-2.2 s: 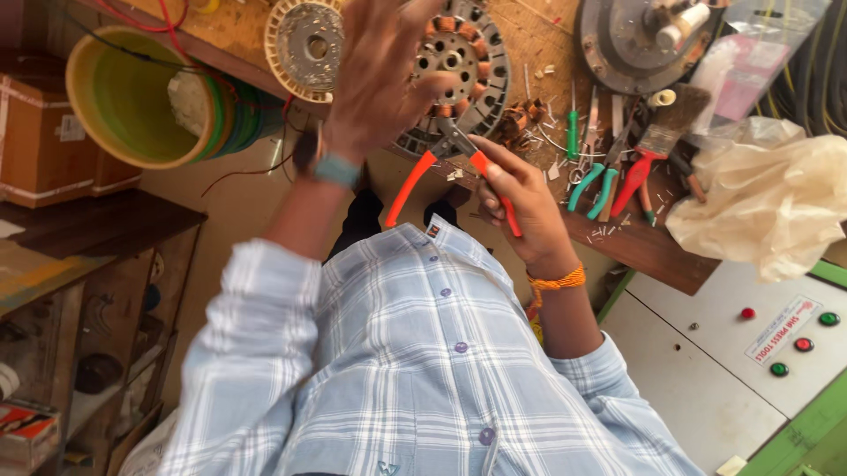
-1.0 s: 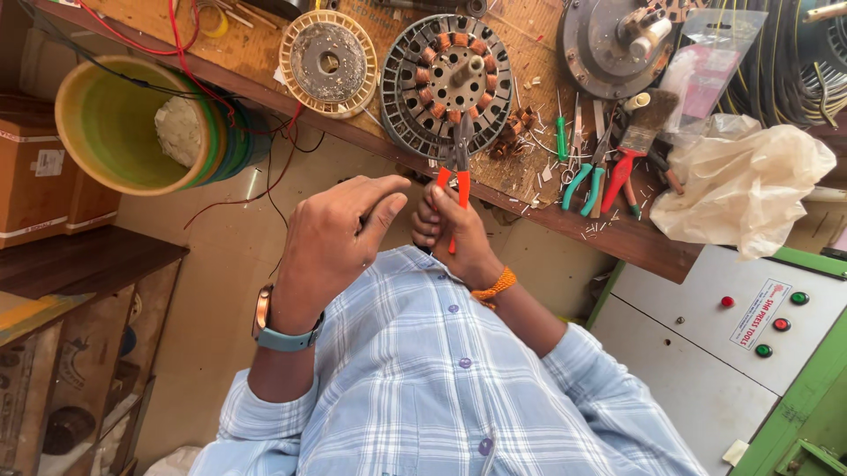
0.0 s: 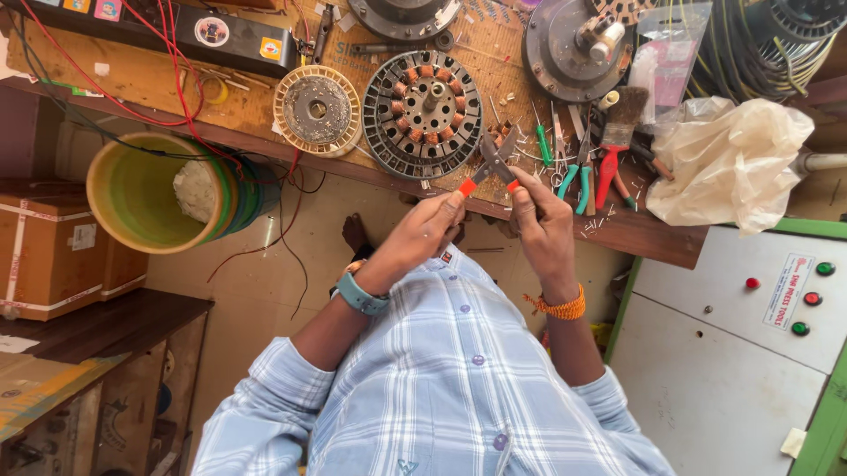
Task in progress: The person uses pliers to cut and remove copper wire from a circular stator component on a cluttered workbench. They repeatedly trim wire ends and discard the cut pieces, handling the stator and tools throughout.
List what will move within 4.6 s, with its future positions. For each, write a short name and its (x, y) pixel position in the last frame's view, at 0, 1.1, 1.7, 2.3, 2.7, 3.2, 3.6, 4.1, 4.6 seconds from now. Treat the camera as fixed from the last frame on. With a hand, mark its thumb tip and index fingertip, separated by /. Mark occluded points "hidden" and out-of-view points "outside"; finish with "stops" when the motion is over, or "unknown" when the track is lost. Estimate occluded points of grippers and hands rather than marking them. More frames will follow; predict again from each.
orange-handled cutting pliers: (492, 173) (452, 172) (450, 170) (448, 172) (449, 177) (447, 189) (516, 164) (525, 178) (461, 176)
left hand: (462, 194)/(458, 225) (463, 91)/(443, 44) (457, 104)/(459, 65) (408, 225)/(411, 231) (456, 249)/(441, 264) (387, 207)/(386, 186) (424, 149)/(396, 86) (435, 122)/(446, 76) (444, 181)/(466, 208)
right hand: (515, 190)/(509, 168) (475, 181)/(482, 169) (477, 174)/(472, 158) (489, 191)/(471, 168) (469, 196)/(438, 204) (450, 210)/(430, 224) (513, 178)/(488, 190) (537, 193)/(529, 177) (474, 190)/(469, 168)

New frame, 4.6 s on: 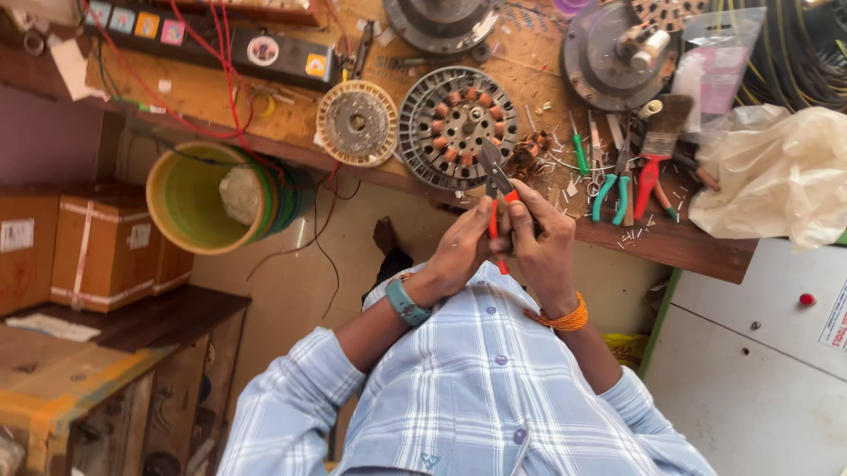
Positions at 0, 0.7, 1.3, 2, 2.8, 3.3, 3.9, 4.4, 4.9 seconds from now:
orange-handled cutting pliers: (499, 189) (491, 193) (479, 196) (479, 191) (478, 185) (486, 188) (482, 192) (481, 193) (521, 188)
left hand: (482, 193)/(504, 220) (476, 150)/(454, 86) (496, 121)/(511, 70) (494, 120)/(519, 57) (456, 127)/(436, 77) (462, 238)/(459, 246) (462, 246)/(462, 235) (389, 209)/(399, 196) (447, 179)/(451, 167)
right hand: (512, 203)/(507, 181) (525, 207)/(518, 192) (510, 205)/(512, 190) (510, 202)/(500, 184) (518, 190)/(499, 182) (516, 202)/(507, 182) (501, 195)/(458, 227) (470, 218)/(473, 231) (520, 214)/(519, 195)

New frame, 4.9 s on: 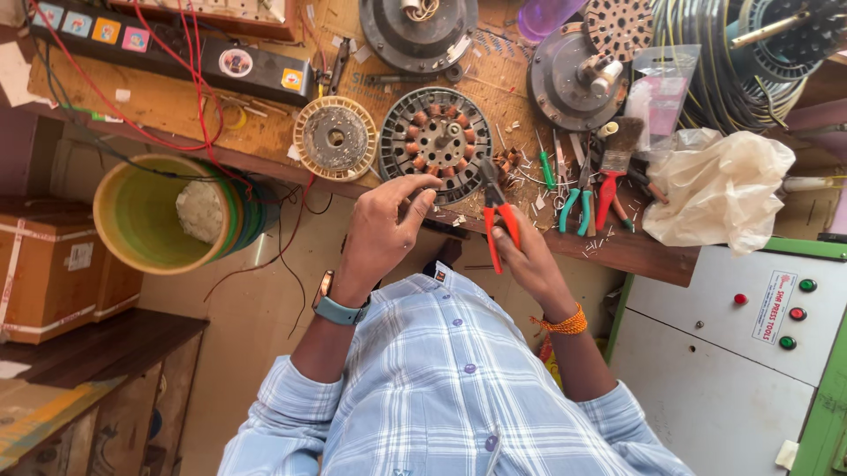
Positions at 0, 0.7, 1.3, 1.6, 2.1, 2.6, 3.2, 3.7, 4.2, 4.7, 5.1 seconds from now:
orange-handled cutting pliers: (496, 204) (523, 172) (474, 196) (478, 195) (466, 198) (459, 195) (458, 199) (457, 197) (458, 194) (472, 195) (469, 198)
left hand: (431, 196)/(435, 184) (494, 193)/(488, 230) (461, 140)/(435, 76) (463, 141)/(453, 80) (426, 101)/(445, 64) (450, 69)/(459, 66) (444, 74)/(452, 71) (447, 72)/(435, 32) (344, 88)/(361, 96) (457, 263)/(453, 280) (474, 261)/(466, 273)
right hand: (497, 228)/(494, 211) (535, 188)/(544, 157) (508, 204)/(493, 189) (510, 205)/(494, 191) (501, 211)/(488, 196) (483, 204)/(481, 201) (487, 210)/(487, 199) (486, 202)/(485, 192) (507, 196)/(481, 192) (507, 203)/(491, 188) (492, 210)/(452, 228)

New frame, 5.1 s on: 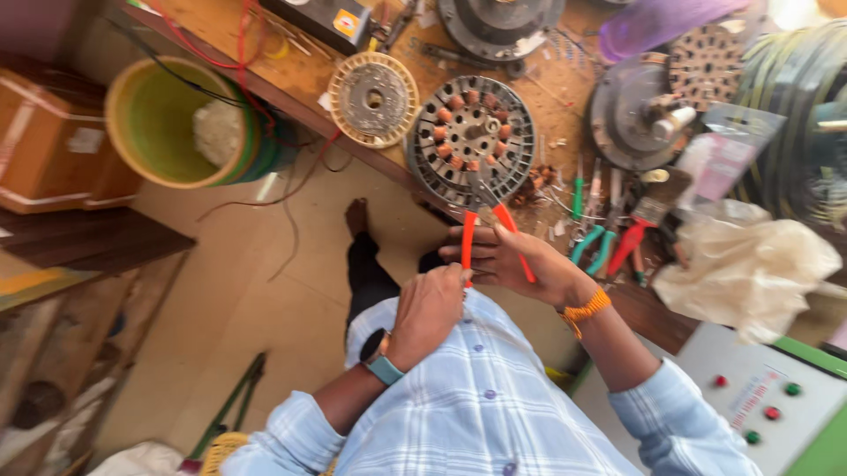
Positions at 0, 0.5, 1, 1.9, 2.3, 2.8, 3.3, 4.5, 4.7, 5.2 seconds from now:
orange-handled cutting pliers: (483, 206) (467, 210) (552, 250) (529, 223) (491, 220) (471, 212) (469, 214) (484, 211) (483, 211) (477, 214)
left hand: (468, 272)/(457, 281) (403, 210)/(405, 208) (484, 143)/(468, 115) (487, 233)/(516, 242) (467, 220)/(458, 237) (448, 186)/(471, 101) (443, 191)/(473, 120) (457, 272)/(441, 283) (458, 280)/(444, 285) (406, 224)/(411, 208)
right hand: (503, 227)/(456, 232) (453, 220)/(441, 236) (536, 251)/(512, 251) (533, 241)/(525, 219) (516, 243)/(508, 225) (498, 231)/(486, 225) (489, 226)/(499, 208) (506, 242)/(497, 208) (497, 245)/(458, 238) (469, 236)/(447, 249)

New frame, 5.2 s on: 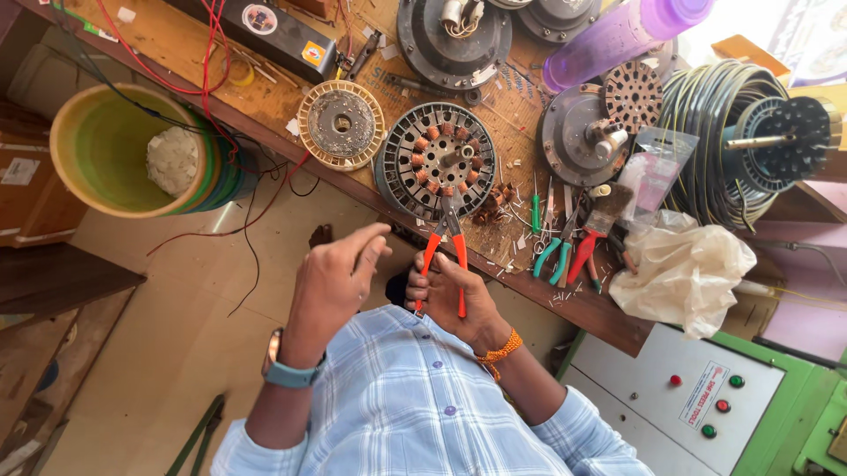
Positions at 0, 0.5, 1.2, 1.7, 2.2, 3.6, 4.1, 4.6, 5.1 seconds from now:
orange-handled cutting pliers: (447, 230) (465, 243) (517, 260) (473, 224) (443, 237) (432, 232) (437, 233) stops
left hand: (381, 241)/(384, 226) (430, 182)/(435, 150) (448, 186)/(448, 156) (445, 234)/(462, 249) (419, 225)/(406, 268) (425, 109)/(413, 40) (428, 111)/(415, 53) (428, 113)/(434, 81) (429, 110)/(435, 65)
right hand: (441, 251)/(420, 265) (449, 270)/(439, 260) (523, 282)/(508, 268) (489, 245)/(491, 216) (457, 266)/(459, 241) (455, 252)/(455, 238) (459, 255)/(461, 237) (463, 263)/(455, 248) (462, 263)/(448, 246)

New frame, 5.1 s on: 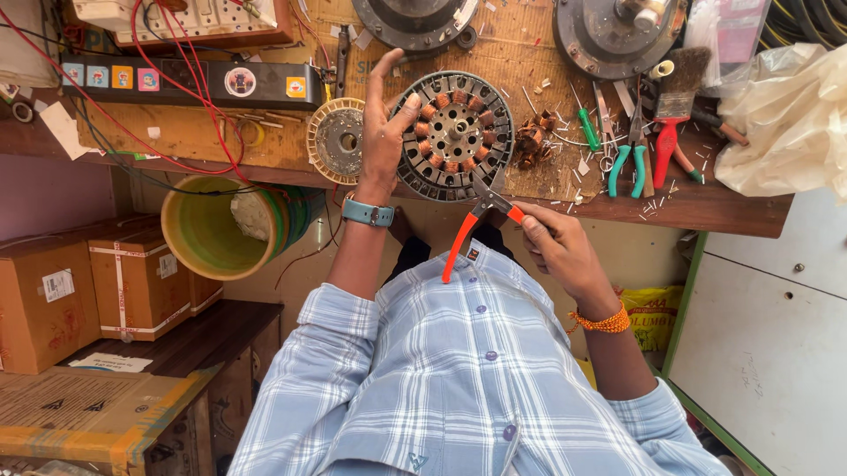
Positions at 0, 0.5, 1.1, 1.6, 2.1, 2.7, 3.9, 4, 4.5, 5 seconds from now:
orange-handled cutting pliers: (490, 205) (479, 197) (482, 189) (483, 186) (479, 188) (481, 184) (526, 181) (557, 179) (591, 154) (526, 159)
left hand: (424, 86)/(410, 34) (424, 81)/(394, 17) (432, 78)/(452, 54) (442, 118)/(390, 62) (475, 160)/(390, 106) (454, 227)/(432, 220) (413, 198)/(415, 179) (435, 184)/(435, 165) (538, 196)/(558, 202) (494, 179)/(487, 213)
right hand: (524, 220)/(505, 205) (506, 208)/(506, 183) (511, 203)/(498, 175) (517, 198)/(500, 179) (519, 196)/(490, 187) (521, 199)/(494, 181) (517, 198)/(501, 209) (539, 189)/(520, 199) (609, 171)/(578, 167) (556, 171)/(547, 147)

